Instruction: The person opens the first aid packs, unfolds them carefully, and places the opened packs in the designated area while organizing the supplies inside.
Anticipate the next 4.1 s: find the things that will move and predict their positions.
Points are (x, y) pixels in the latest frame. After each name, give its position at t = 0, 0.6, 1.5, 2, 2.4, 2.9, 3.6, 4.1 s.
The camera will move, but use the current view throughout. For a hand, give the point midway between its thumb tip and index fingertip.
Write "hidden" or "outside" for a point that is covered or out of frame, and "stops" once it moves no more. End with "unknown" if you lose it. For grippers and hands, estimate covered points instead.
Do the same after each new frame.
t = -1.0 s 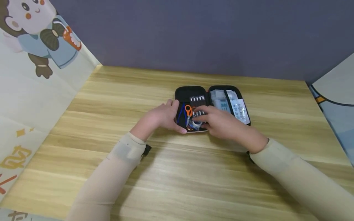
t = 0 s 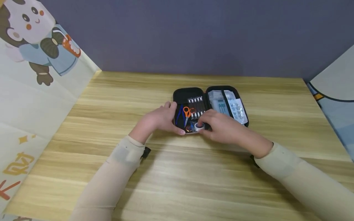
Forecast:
wrapped medical tape roll: (199, 126) (223, 101) (230, 93) (227, 93) (219, 93) (233, 107) stops
right hand: (201, 131) (225, 103) (231, 92) (230, 90) (228, 90) (225, 89) (247, 116) (249, 119)

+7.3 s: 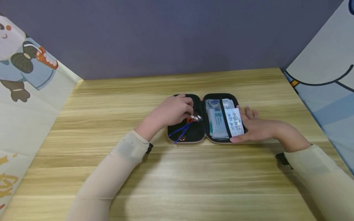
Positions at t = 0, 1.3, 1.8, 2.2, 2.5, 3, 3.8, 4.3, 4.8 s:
clear packet of iodine swabs: (193, 116) (191, 112) (191, 111) (191, 113) (190, 112) (190, 109) (188, 101) stops
left hand: (193, 116) (191, 112) (188, 112) (187, 115) (184, 116) (184, 112) (187, 103) (187, 104) (190, 107)

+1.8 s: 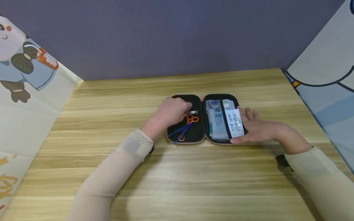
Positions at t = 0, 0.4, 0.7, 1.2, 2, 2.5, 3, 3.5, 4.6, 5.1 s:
clear packet of iodine swabs: (191, 112) (191, 114) (190, 113) (190, 110) (188, 102) (189, 102) (189, 102) (182, 102) stops
blue plastic tweezers: (181, 131) (181, 131) (181, 131) (181, 131) (181, 131) (181, 131) (181, 131) (188, 129) (191, 119) (191, 124)
left hand: (188, 112) (187, 116) (184, 117) (185, 113) (187, 104) (187, 104) (190, 107) (185, 132) (189, 122) (191, 126)

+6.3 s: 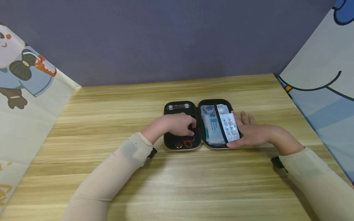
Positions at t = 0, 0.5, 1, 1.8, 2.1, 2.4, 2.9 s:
left hand: (196, 133) (195, 132) (184, 147) (184, 144) (185, 139) stops

